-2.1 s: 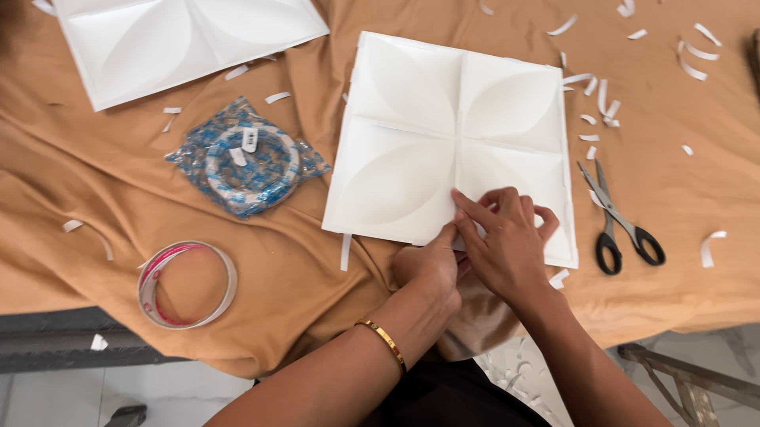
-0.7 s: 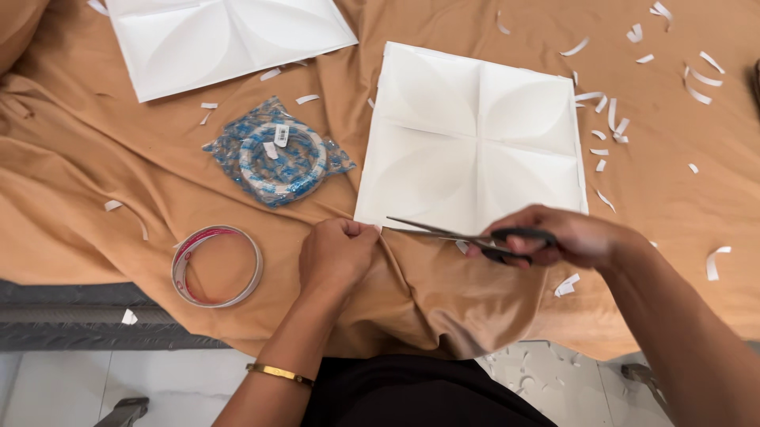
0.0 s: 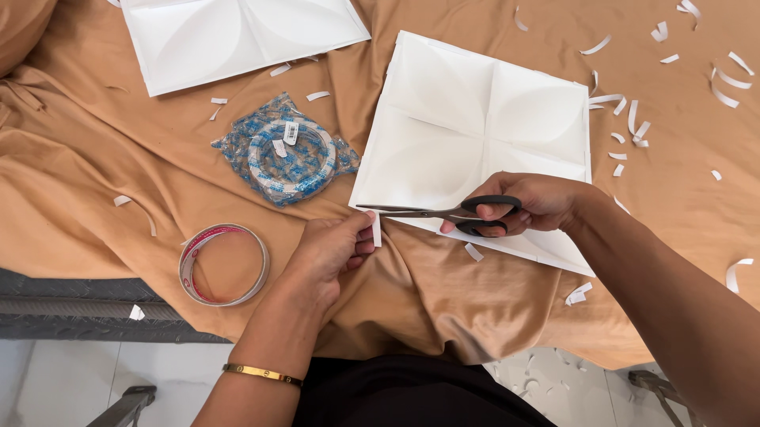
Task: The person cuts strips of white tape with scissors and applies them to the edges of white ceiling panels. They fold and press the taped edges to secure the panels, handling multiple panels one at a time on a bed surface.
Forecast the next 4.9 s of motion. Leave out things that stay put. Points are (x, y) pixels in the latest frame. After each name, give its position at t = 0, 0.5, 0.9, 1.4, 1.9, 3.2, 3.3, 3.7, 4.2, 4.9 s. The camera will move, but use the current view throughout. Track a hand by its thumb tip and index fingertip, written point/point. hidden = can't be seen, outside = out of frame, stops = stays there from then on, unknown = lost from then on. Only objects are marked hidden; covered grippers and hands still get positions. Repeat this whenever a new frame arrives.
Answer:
black-handled scissors: (451, 215) (448, 220) (463, 234) (556, 227) (662, 207) stops
short strip of white tape: (376, 229) (370, 233) (367, 245) (358, 164) (517, 145) (479, 112) (478, 111) (478, 109) (477, 106) hidden
left hand: (370, 214)/(375, 229) (365, 215)/(371, 231) (359, 225)/(373, 237) (354, 150)/(360, 164) (503, 142)/(518, 143) (466, 126)/(468, 109) (466, 127)/(470, 110) (470, 138)/(474, 115) (477, 139)/(468, 119) (424, 125)/(412, 92)
right hand: (483, 209)/(455, 233) (469, 229)/(444, 233) (479, 237)/(455, 255) (553, 230)/(525, 231) (611, 153)/(608, 150) (489, 95)/(488, 103) (487, 94)/(487, 102) (483, 93)/(484, 101) (478, 96)/(485, 91) (468, 116)/(483, 94)

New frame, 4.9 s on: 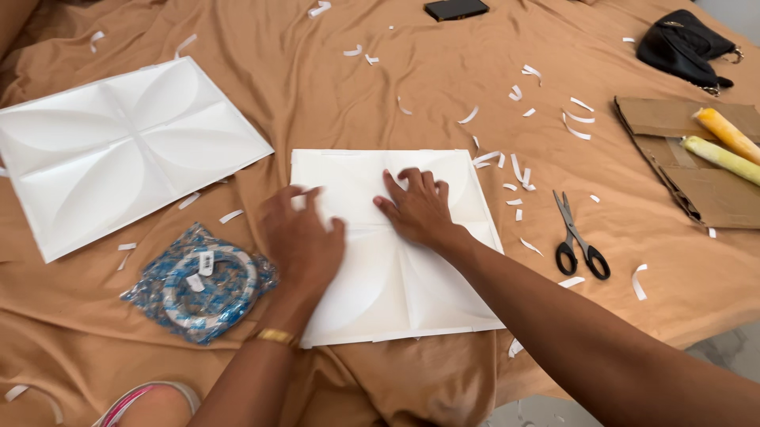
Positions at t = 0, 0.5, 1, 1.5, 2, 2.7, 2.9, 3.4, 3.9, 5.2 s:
white embossed ceiling panel: (393, 231) (394, 232) (395, 235) (371, 203) (347, 189) (314, 217) (306, 219) (288, 269) stops
white embossed ceiling panel: (134, 135) (134, 135) (134, 135) (134, 135) (134, 135) (134, 135) (134, 135) (106, 113) (34, 108) (354, 90)
left hand: (335, 224)/(317, 196) (306, 236)/(289, 241) (310, 229)/(286, 217) (274, 215)/(259, 203) (216, 156)/(214, 139) (281, 186)/(261, 171) (272, 184)/(261, 183) (27, 197)/(44, 197) (40, 233)/(20, 226) (177, 45)/(184, 32)
right hand: (380, 200)/(388, 175) (402, 196)/(413, 179) (487, 216)/(506, 213) (464, 177)/(467, 156) (448, 137)/(445, 100) (324, 260)/(311, 192) (345, 245)/(308, 204) (298, 264)/(311, 209) (178, 172)/(193, 179) (408, 80)/(442, 43)

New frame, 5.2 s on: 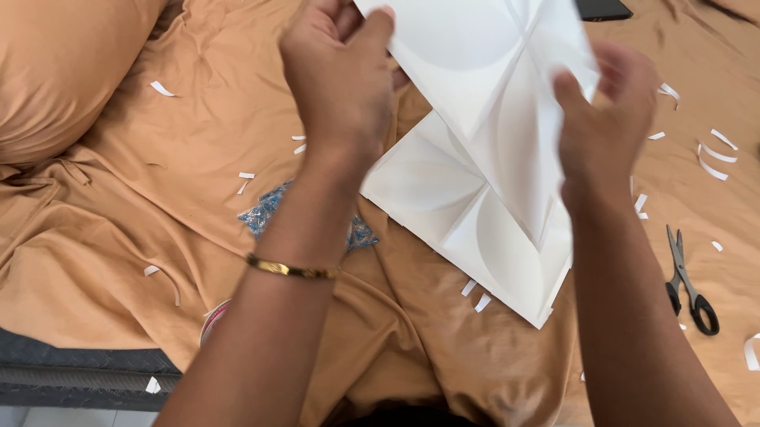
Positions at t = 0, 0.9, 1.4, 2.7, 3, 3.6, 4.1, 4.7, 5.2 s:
white embossed ceiling panel: (511, 65) (422, 112) (424, 115) (425, 117) (429, 116) (435, 123) (436, 122) (434, 123) (430, 122)
left hand: (384, 4)/outside (394, 54)/(370, 12) (394, 57)/(371, 9) (391, 69)/(363, 19) (395, 74)/(372, 23) (399, 79)/(382, 30) (401, 82)/(379, 32) (397, 85)/(376, 35) (397, 84)/(371, 36)
right hand: (555, 67)/(601, 36) (383, 6)/(379, 16) (381, 6)/(378, 9) (384, 17)/(380, 23) (393, 14)/(386, 21) (396, 13)/(395, 17) (390, 20)/(391, 27) (391, 30)/(389, 40) (386, 37)/(382, 38)

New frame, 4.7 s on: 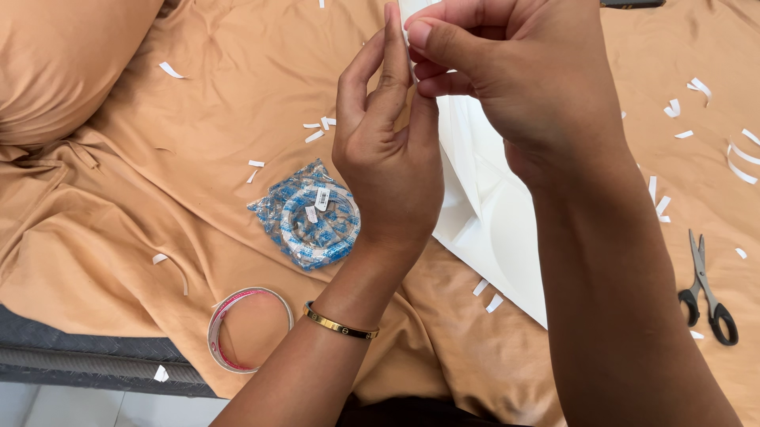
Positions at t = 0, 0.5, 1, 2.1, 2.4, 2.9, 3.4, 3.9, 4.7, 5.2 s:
white embossed ceiling panel: (460, 125) (456, 123) (450, 116) (423, 78) (390, 71) (486, 12) (517, 3) (458, 10) outside outside
left hand: (420, 80)/(400, 24) (420, 78)/(395, 25) (417, 78)/(394, 21) (392, 90)/(333, 33) (302, 78)/(244, 40) (315, 9)/(310, 2) (208, 51)/(232, 78) outside/(296, 55) outside/(345, 9) outside/(353, 54)
right hand: (418, 19)/(415, 30) (412, 27)/(408, 28) (404, 22)/(402, 24) (439, 10)/(431, 35) (403, 173)/(407, 176) (467, 54)/(455, 53) (498, 45)/(483, 45) (499, 18)/(489, 2) (428, 49)/(429, 34) (382, 41)/(382, 34)

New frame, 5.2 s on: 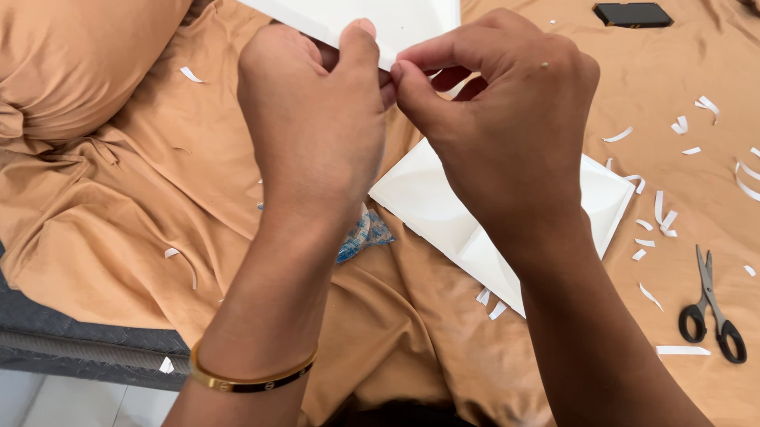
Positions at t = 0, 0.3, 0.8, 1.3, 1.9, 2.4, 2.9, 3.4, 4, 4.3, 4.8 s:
white embossed ceiling panel: (386, 19) (388, 15) (379, 26) (377, 35) (374, 31) (384, 30) (386, 32) (387, 34) (387, 42) (386, 41) (379, 40)
left hand: (365, 17)/(375, 72) (366, 34)/(373, 87) (367, 51)/(376, 70) (369, 57)/(377, 73) (375, 69)/(382, 75) (378, 78)/(380, 90) (376, 79)/(384, 93) (379, 81)/(381, 90) (379, 87)/(383, 92) (379, 90)/(384, 99) (379, 90)/(381, 101)
right hand: (402, 60)/(403, 54) (399, 64)/(403, 58) (406, 79)/(402, 79) (412, 91)/(405, 91) (414, 98)/(407, 96) (414, 108)/(412, 104) (410, 109)/(412, 101) (414, 110)/(412, 106) (409, 114)/(405, 118) (410, 118)/(408, 124) (414, 121)/(409, 123)

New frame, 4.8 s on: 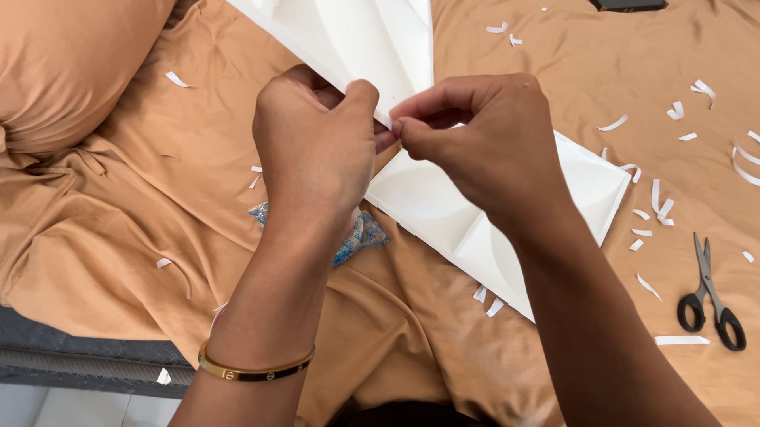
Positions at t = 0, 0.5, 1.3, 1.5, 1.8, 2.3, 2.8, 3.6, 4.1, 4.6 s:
white embossed ceiling panel: (362, 36) (367, 39) (365, 36) (347, 38) (304, 31) (353, 45) (353, 46) stops
small piece of white tape backing: hidden hidden hidden (412, 109) (433, 180) (369, 327) stops
left hand: (364, 87)/(367, 98) (368, 89)/(369, 91) (366, 78)/(364, 67) (363, 73)/(364, 69) (311, 50)/(323, 42) (280, 47)/(299, 37) (351, 87)/(361, 84) (357, 116)/(368, 106) stops
right hand: (401, 117)/(397, 119) (400, 120)/(402, 118) (402, 114)/(411, 118) (422, 109)/(430, 116) (469, 166)/(473, 174) (425, 46)/(412, 52) (398, 95)/(394, 98) (385, 112)/(386, 124) stops

